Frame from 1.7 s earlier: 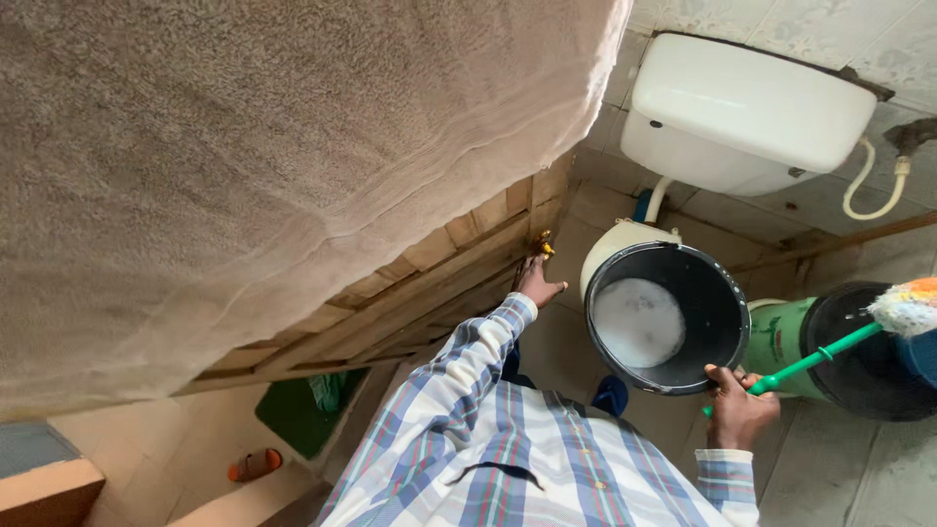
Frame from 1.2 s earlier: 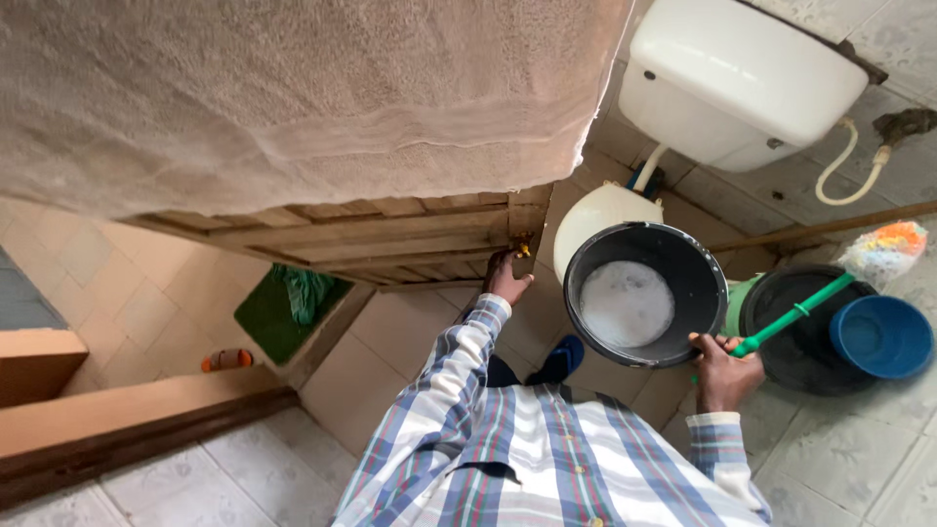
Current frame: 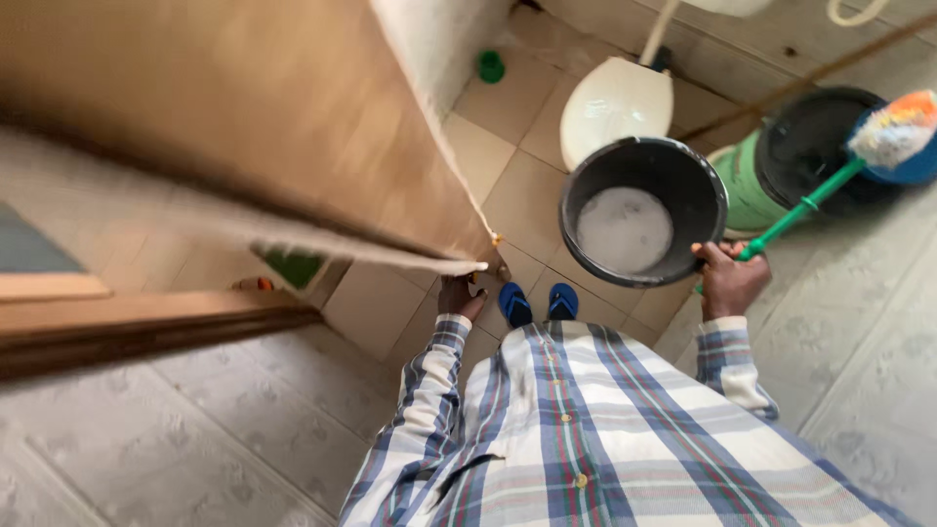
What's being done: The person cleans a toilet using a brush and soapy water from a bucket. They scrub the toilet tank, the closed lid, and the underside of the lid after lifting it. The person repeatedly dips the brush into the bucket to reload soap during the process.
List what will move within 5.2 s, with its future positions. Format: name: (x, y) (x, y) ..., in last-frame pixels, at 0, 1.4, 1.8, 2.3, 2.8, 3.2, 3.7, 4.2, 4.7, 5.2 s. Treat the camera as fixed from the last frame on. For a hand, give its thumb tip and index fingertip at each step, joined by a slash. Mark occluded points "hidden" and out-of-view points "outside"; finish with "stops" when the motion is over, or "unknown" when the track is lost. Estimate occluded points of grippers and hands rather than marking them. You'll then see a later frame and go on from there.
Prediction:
black plastic bucket: (643, 212) (564, 147) (573, 125) (551, 145) (556, 156) (568, 175) (553, 189) (565, 203) (612, 209) (634, 209)
green-handled toilet brush: (827, 187) (729, 94) (726, 120) (712, 102) (718, 104) (740, 107) (714, 126) (721, 150) (745, 163) (723, 188)
wooden door draped with a towel: (293, 176) (158, 149) (170, 179) (172, 172) (169, 155) (166, 137) (342, 240) stops
left hand: (485, 292)/(468, 271) (344, 263)/(341, 262) (319, 265)/(334, 263) (295, 251)/(299, 252) (261, 245)/(259, 255) (238, 242)/(240, 251) (277, 221)/(279, 235) (500, 224)/(506, 233) (559, 235)/(554, 233) (589, 233)/(582, 230)
right hand: (701, 246)/(728, 255) (625, 168)/(653, 167) (629, 162)/(658, 166) (615, 170)/(642, 169) (622, 176)/(647, 175) (634, 188)/(656, 190) (630, 201)/(647, 203) (635, 216)/(653, 225) (676, 230)/(690, 241) (709, 254)/(718, 257)

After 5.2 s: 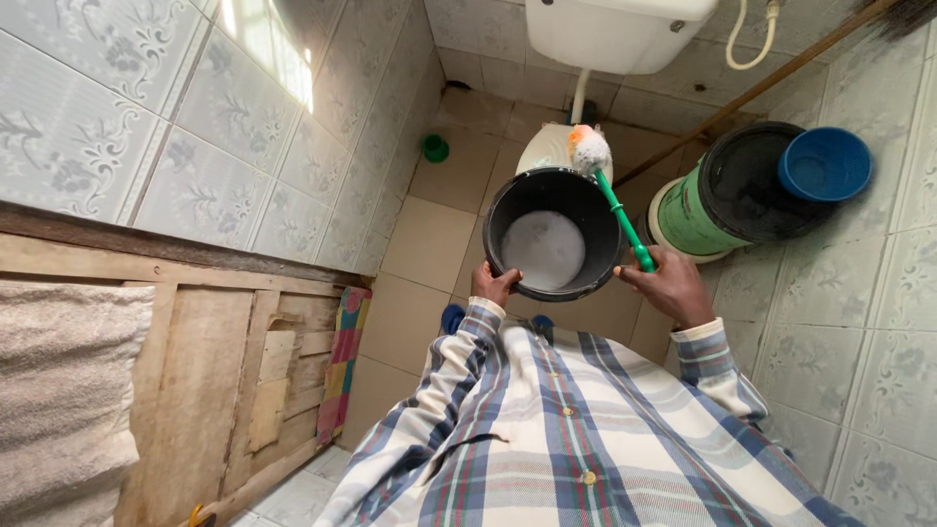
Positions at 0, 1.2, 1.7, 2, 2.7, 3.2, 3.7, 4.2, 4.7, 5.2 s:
black plastic bucket: (553, 234) (598, 155) (578, 156) (568, 147) (532, 146) (520, 157) (520, 161) (521, 165) (517, 168) (518, 172)
green-handled toilet brush: (613, 202) (609, 151) (586, 146) (570, 147) (601, 120) (578, 141) (596, 127) (576, 124) (568, 128) (573, 93)
left hand: (518, 271)/(511, 269) (558, 174)/(558, 163) (543, 176)/(542, 166) (538, 163)/(538, 153) (516, 169)/(510, 165) (507, 178)/(502, 173) (507, 182)/(502, 178) (507, 185)/(502, 180) (505, 189)/(500, 184) (505, 193)/(500, 188)
right hand: (620, 273)/(634, 269) (627, 156)/(629, 155) (605, 155)/(608, 152) (586, 156)/(590, 156) (626, 134)/(625, 138) (602, 151)/(596, 149) (606, 147)/(604, 144) (601, 131)/(596, 128) (596, 131)/(591, 130) (587, 108)/(582, 106)

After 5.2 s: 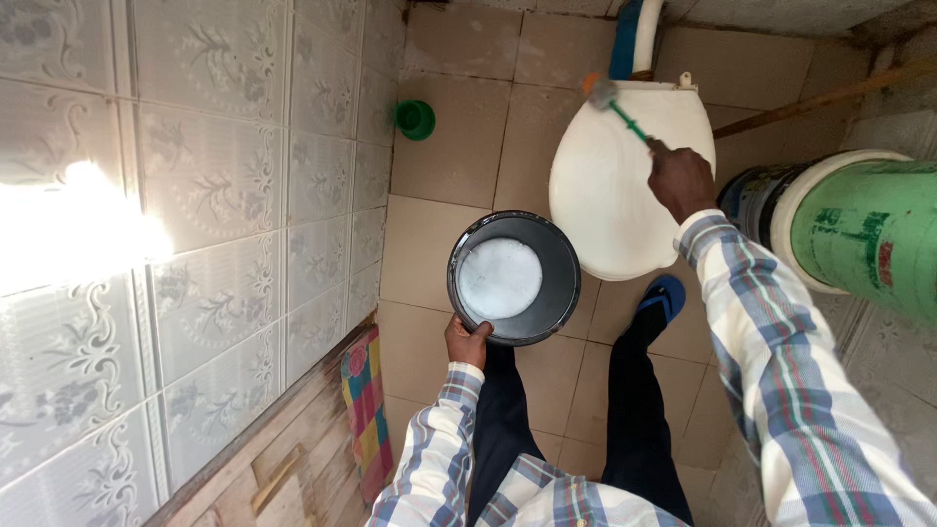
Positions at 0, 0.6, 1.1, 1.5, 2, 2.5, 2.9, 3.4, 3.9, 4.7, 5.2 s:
black plastic bucket: (514, 278) (514, 272) (513, 267) (524, 250) (548, 248) (573, 241) (609, 235) (635, 206) (574, 184) (536, 196) (534, 203)
green-handled toilet brush: (627, 120) (639, 131) (623, 203) (655, 202) (660, 140) (726, 187) (672, 245) (651, 222) (689, 188) (669, 165) (666, 207)
left hand: (490, 325)/(482, 311) (492, 320)/(484, 308) (490, 316)/(481, 303) (499, 300)/(490, 286) (517, 297)/(509, 282) (538, 284)/(531, 266) (564, 263)/(562, 241) (580, 238)/(581, 217) (534, 231)/(524, 221) (509, 248)/(498, 235) (509, 257)/(498, 242)
right hand: (654, 163)/(642, 148) (670, 178)/(658, 160) (685, 225)/(667, 211) (702, 241)/(691, 224) (700, 177)/(689, 167) (748, 242)/(747, 225) (721, 260)/(715, 247) (681, 244)/(683, 234) (760, 232)/(751, 217) (707, 207)/(702, 185) (709, 251)/(706, 233)

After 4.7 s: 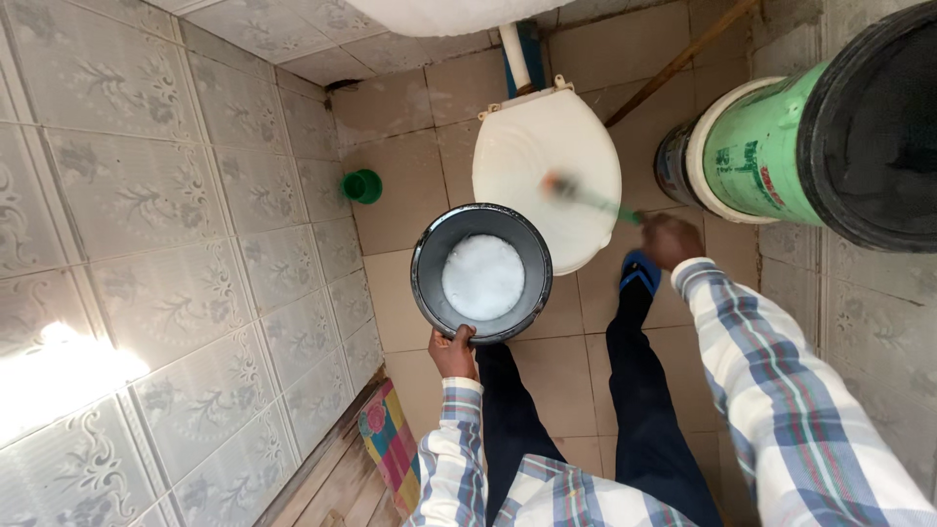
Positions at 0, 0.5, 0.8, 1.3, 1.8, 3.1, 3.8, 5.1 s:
black plastic bucket: (482, 274) (484, 278) (483, 281) (493, 281) (485, 275) (485, 281) (481, 305) (488, 315)
green-handled toilet brush: (600, 203) (613, 239) (627, 138) (633, 204) (618, 250) (611, 207) (590, 202) (588, 272)
left hand: (471, 326)/(460, 317) (476, 333)/(463, 321) (472, 335)/(461, 323) (476, 331)/(467, 322) (473, 328)/(462, 319) (476, 337)/(464, 326) (473, 358)/(465, 351) (481, 354)/(477, 353)
right hand: (647, 231)/(636, 212) (665, 269)/(658, 252) (665, 171)/(664, 161) (682, 240)/(668, 217) (670, 287)/(656, 262) (653, 254)/(645, 225) (627, 257)/(624, 226) (630, 318)/(622, 289)

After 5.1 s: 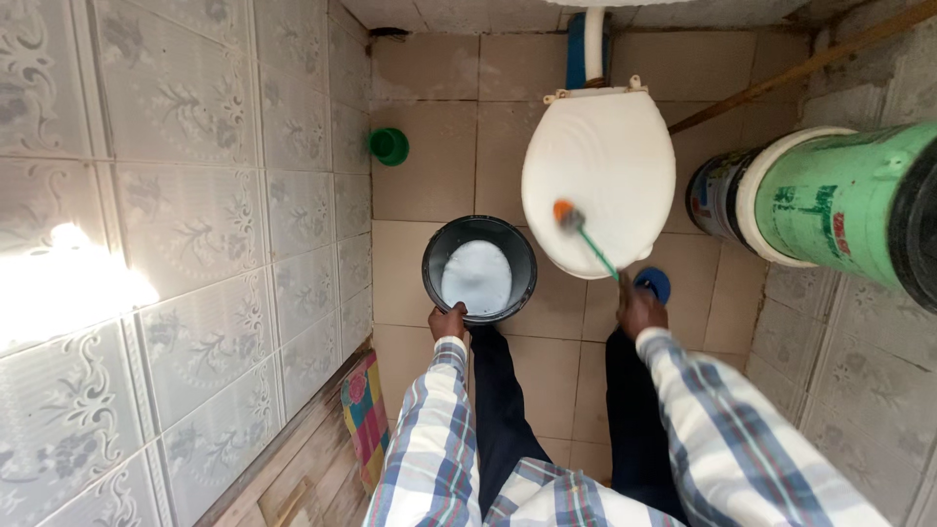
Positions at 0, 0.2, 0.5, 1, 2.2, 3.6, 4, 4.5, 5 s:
black plastic bucket: (479, 269) (488, 284) (495, 290) (501, 311) (508, 303) (509, 295) (507, 297) stops
green-handled toilet brush: (591, 244) (581, 170) (586, 237) (567, 150) (595, 161) (586, 126) (566, 138) (550, 201) (575, 217)
left hand: (464, 307)/(459, 306) (465, 319)/(446, 306) (470, 326)/(460, 310) (472, 337)/(467, 324) stops
right hand: (624, 297)/(621, 267) (604, 211)/(606, 191) (614, 282)/(612, 260) (595, 188)/(595, 168) (631, 208)/(628, 185) (618, 156)/(607, 135) (607, 157)/(610, 156) (603, 218)/(584, 199) (640, 247)/(608, 223)

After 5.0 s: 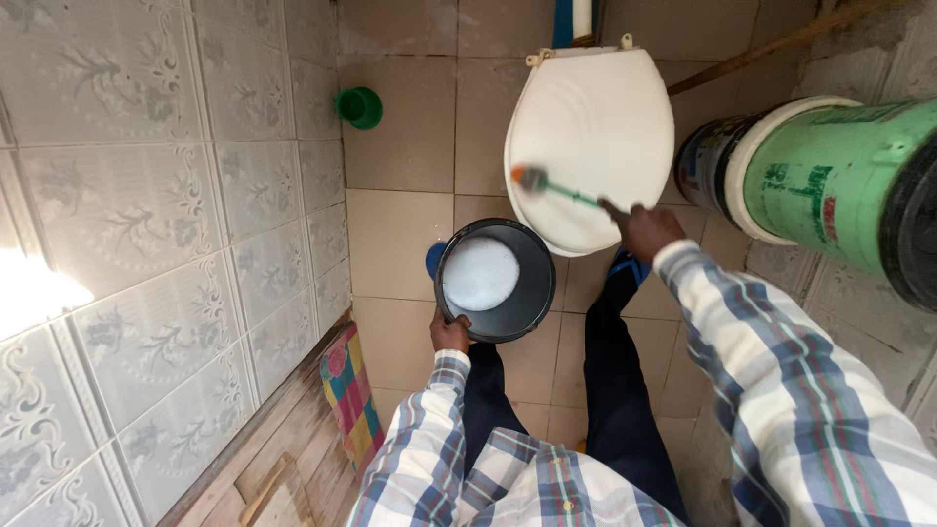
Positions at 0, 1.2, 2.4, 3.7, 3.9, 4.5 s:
black plastic bucket: (495, 281) (486, 275) (486, 273) (486, 260) (482, 260) (477, 252)
green-handled toilet brush: (568, 193) (585, 161) (580, 133) (617, 116) (640, 70) (678, 86)
left hand: (465, 318)/(459, 298) (458, 317)/(451, 297) (457, 316)/(450, 298) (455, 304)/(444, 282) (454, 304)/(442, 283) (450, 298)/(433, 275)
right hand: (635, 225)/(603, 200) (634, 201)/(626, 180) (634, 171)/(615, 145) (666, 155)/(657, 132) (658, 111)/(658, 87) (678, 137)/(684, 134)

